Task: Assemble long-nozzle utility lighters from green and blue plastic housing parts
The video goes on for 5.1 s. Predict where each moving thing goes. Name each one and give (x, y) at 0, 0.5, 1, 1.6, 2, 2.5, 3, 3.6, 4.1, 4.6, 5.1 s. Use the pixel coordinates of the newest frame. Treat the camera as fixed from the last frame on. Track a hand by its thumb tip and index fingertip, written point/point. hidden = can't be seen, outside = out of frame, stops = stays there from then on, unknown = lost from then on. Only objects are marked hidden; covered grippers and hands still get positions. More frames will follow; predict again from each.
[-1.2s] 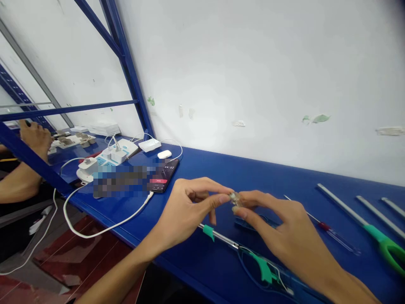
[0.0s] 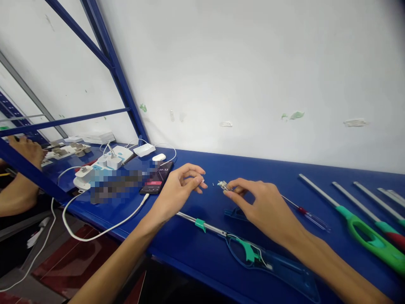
small clear lighter fuel tank: (225, 187) (219, 196) (220, 194) (222, 192) (220, 192) (219, 197) (220, 202) (216, 198) (223, 191) stops
left hand: (204, 176)/(204, 175) (213, 185)/(208, 179) (214, 186)/(211, 181) (212, 186)/(207, 187) (209, 185)/(197, 194) (203, 186)/(194, 203) (194, 202)/(189, 212) (193, 207)/(190, 212) (198, 190)/(191, 208) (200, 185)/(191, 207) (204, 186)/(193, 208)
right hand: (226, 192)/(226, 195) (223, 201)/(221, 201) (223, 201)/(221, 201) (223, 198)/(219, 199) (223, 199)/(218, 198) (220, 203)/(217, 201) (219, 203)/(215, 196) (223, 202)/(216, 193) (221, 195)/(217, 187) (220, 193)/(212, 185) (220, 196)/(213, 184)

